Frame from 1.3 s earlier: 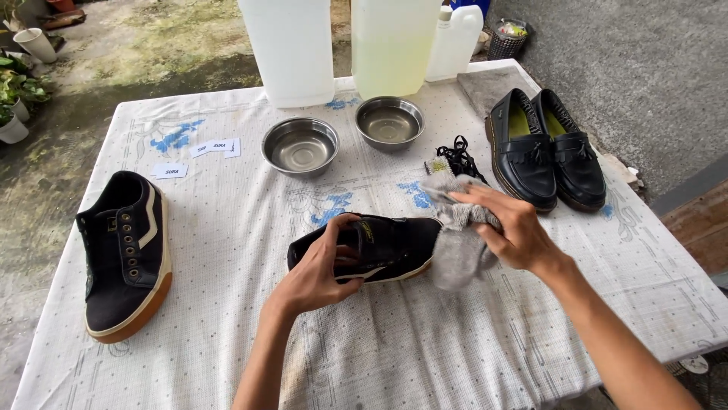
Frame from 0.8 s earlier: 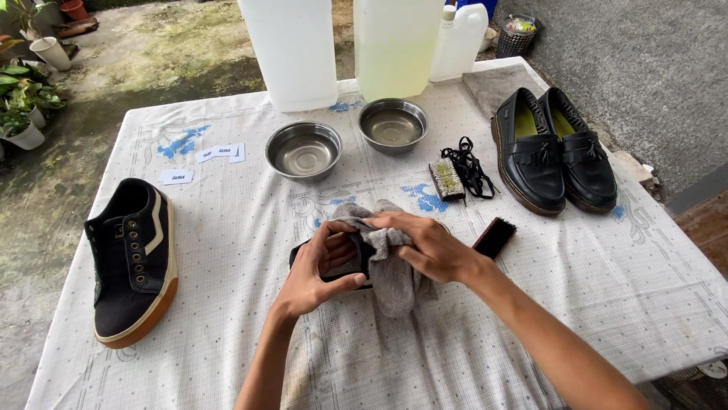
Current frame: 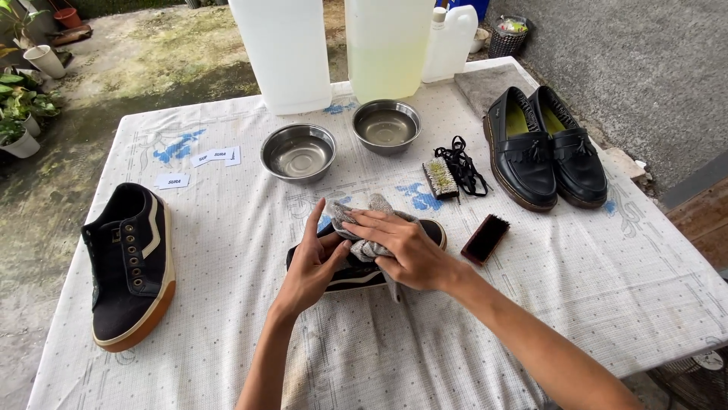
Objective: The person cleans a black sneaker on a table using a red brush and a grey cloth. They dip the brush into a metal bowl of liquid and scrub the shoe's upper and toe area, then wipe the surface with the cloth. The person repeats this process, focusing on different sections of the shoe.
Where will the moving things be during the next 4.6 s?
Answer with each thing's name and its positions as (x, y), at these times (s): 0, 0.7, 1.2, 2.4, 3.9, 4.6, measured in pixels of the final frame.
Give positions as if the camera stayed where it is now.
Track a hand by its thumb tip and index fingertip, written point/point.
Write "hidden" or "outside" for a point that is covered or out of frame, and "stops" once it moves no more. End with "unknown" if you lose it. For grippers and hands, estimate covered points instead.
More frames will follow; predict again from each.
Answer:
grey cloth: (371, 237) (470, 240) (463, 238) (461, 239) (416, 231) (406, 251)
black sneaker with white stripe: (359, 262) (366, 255) (368, 254) (372, 251) (366, 251) (364, 255)
left hand: (346, 246)/(322, 204) (344, 248)/(326, 201) (345, 248)/(328, 200) (348, 246)/(330, 197) (344, 247)/(326, 199) (355, 233)/(343, 206)
right hand: (382, 253)/(347, 229) (461, 222)/(441, 210) (469, 222)/(453, 219) (476, 230)/(457, 211) (417, 279)/(409, 256) (412, 278)/(389, 244)

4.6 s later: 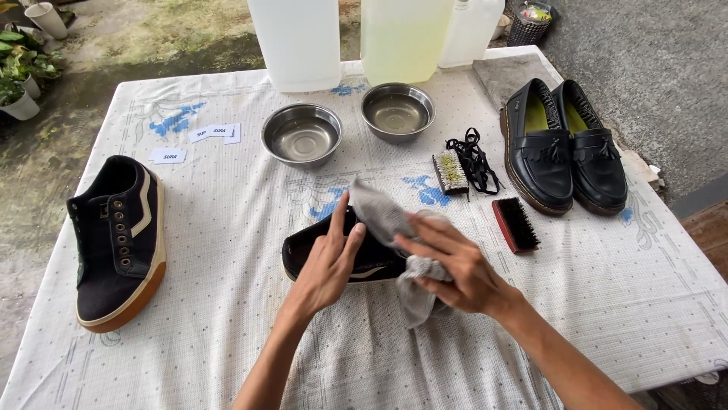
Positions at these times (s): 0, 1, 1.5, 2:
grey cloth: (409, 251) (409, 257) (456, 249) (444, 260)
left hand: (356, 228)/(345, 196) (340, 232)/(336, 196) (343, 231)/(338, 196) (346, 230)/(337, 190)
right hand: (414, 280)/(392, 242) (404, 267)/(391, 242) (471, 240)/(461, 202) (443, 258)/(435, 230)

